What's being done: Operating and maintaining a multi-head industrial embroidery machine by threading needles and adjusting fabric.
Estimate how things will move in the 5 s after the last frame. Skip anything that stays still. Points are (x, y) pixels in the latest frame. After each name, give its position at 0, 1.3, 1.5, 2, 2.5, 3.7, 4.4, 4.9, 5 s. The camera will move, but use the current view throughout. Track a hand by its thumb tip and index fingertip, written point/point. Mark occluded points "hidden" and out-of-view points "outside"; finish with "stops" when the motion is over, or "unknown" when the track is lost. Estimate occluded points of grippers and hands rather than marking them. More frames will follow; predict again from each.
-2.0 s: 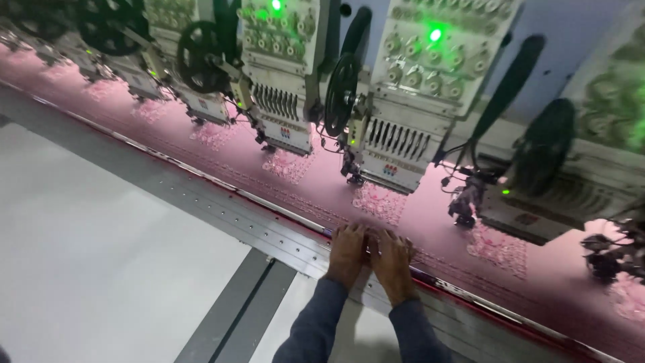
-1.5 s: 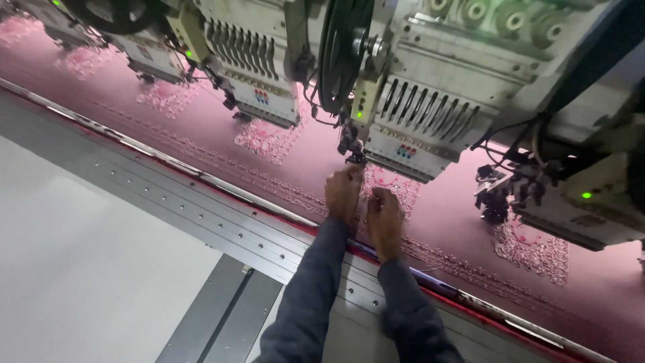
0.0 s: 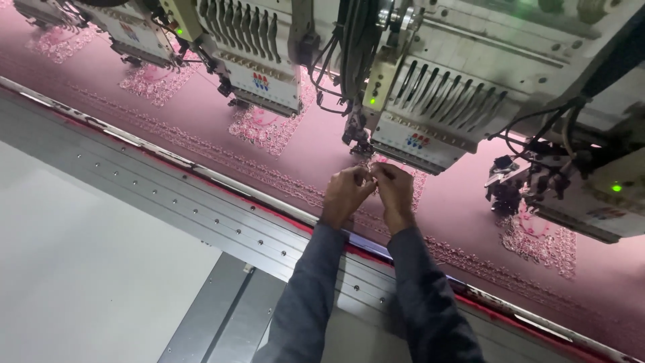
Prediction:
thin embroidery thread: hidden hidden (514, 235) (523, 238) (531, 229) hidden hidden hidden hidden
left hand: (378, 183)/(375, 180) (481, 236)/(480, 235) (509, 236)/(503, 235) (511, 222)/(508, 225) (527, 247)/(541, 247) (571, 291)/(568, 286) (550, 215)/(547, 212) (549, 221)/(551, 216) (547, 222)/(548, 215)
right hand: (371, 168)/(369, 166) (489, 238)/(490, 232) (526, 252)/(525, 247) (533, 250)/(530, 243) (526, 222)/(521, 220) (576, 288)/(576, 281) (565, 279)/(562, 270) (568, 265)/(562, 255) (569, 264)/(563, 253)

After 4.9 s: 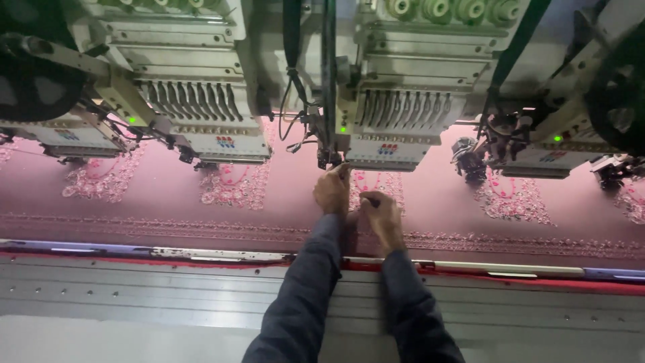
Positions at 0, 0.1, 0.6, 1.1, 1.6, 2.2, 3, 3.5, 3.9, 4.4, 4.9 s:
thin embroidery thread: hidden hidden hidden hidden hidden hidden (383, 200) (345, 195) (345, 194) (336, 184) (340, 190)
left hand: (347, 171)/(348, 166) (349, 172)/(349, 166) (353, 192)/(356, 188) (345, 200)/(351, 198) (356, 189)/(358, 190) (359, 189)/(365, 187) (382, 184)/(366, 180) (337, 193)/(330, 186) (335, 190)/(338, 189) (342, 208)/(342, 197) (339, 208)/(344, 208)
right hand: (360, 201)/(359, 194) (360, 200)/(359, 193) (359, 195)/(358, 188) (362, 180)/(357, 179) (356, 165)/(355, 167) (360, 173)/(357, 164) (399, 213)/(398, 207) (360, 201)/(360, 194) (352, 201)/(352, 195) (338, 180)/(338, 177) (346, 185)/(342, 183)

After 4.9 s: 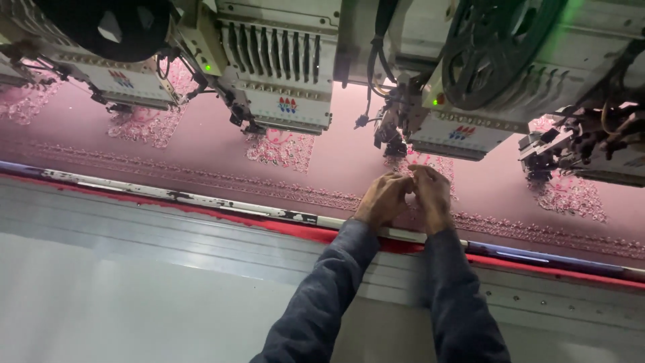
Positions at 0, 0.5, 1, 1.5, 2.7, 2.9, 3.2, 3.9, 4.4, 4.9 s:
thin embroidery thread: (409, 174) (422, 173) (428, 165) hidden hidden hidden hidden hidden hidden hidden
thin embroidery thread: hidden hidden hidden hidden (557, 198) (557, 199) (575, 206) (606, 195) hidden hidden
left hand: (407, 192)/(412, 193) (412, 209)/(415, 210) (417, 203)/(425, 199) (505, 217)/(502, 216) (555, 175)/(554, 170) (557, 180)/(556, 175) (575, 209)/(580, 206) (593, 218)/(598, 218) (607, 226)/(604, 223) outside
right hand: (416, 171)/(410, 167) (432, 161)/(425, 155) (433, 157)/(433, 145) (533, 216)/(530, 210) (560, 214)/(557, 207) (562, 214)/(557, 207) (576, 210)/(569, 202) (628, 186)/(615, 181) (601, 206)/(594, 198) outside

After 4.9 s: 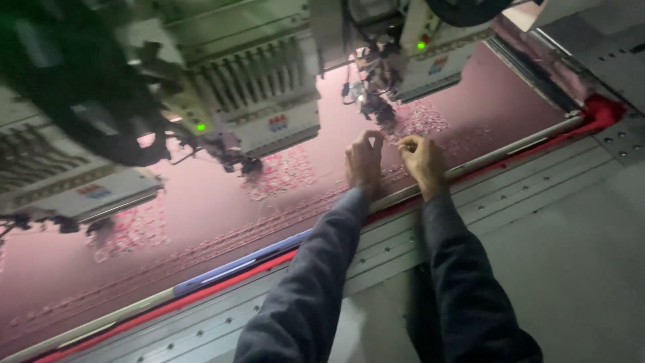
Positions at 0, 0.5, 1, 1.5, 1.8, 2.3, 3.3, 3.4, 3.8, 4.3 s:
thin embroidery thread: hidden (400, 115) (397, 113) (395, 112) (401, 112) (414, 127) (399, 110) (399, 113) (402, 112) (407, 130)
left hand: (381, 136)/(381, 137) (396, 110)/(399, 104) (391, 105)/(394, 105) (392, 110)/(391, 107) (397, 116)/(395, 114) (414, 146)/(417, 140) (410, 127)/(412, 126) (409, 126)/(411, 125) (405, 129)/(408, 126) (406, 123)/(407, 124)
right hand: (402, 148)/(400, 144) (402, 127)/(403, 122) (397, 117)/(403, 113) (398, 113)/(401, 109) (400, 113)/(401, 109) (413, 115)/(409, 123) (404, 99)/(402, 89) (404, 99)/(402, 88) (407, 102)/(400, 87) (416, 139)/(410, 139)

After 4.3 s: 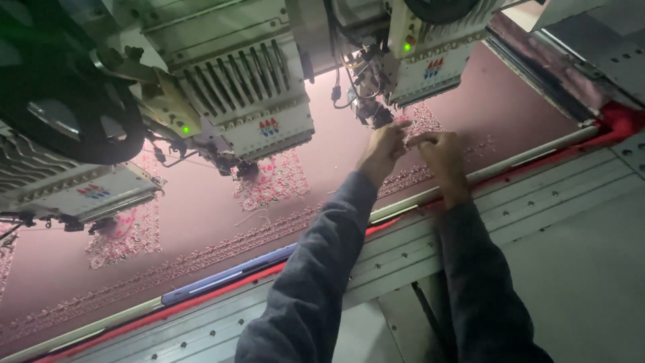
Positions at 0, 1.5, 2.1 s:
left hand: (406, 126)/(408, 127) (344, 202)/(349, 191) outside
right hand: (415, 143)/(410, 142) (348, 206)/(346, 203) outside

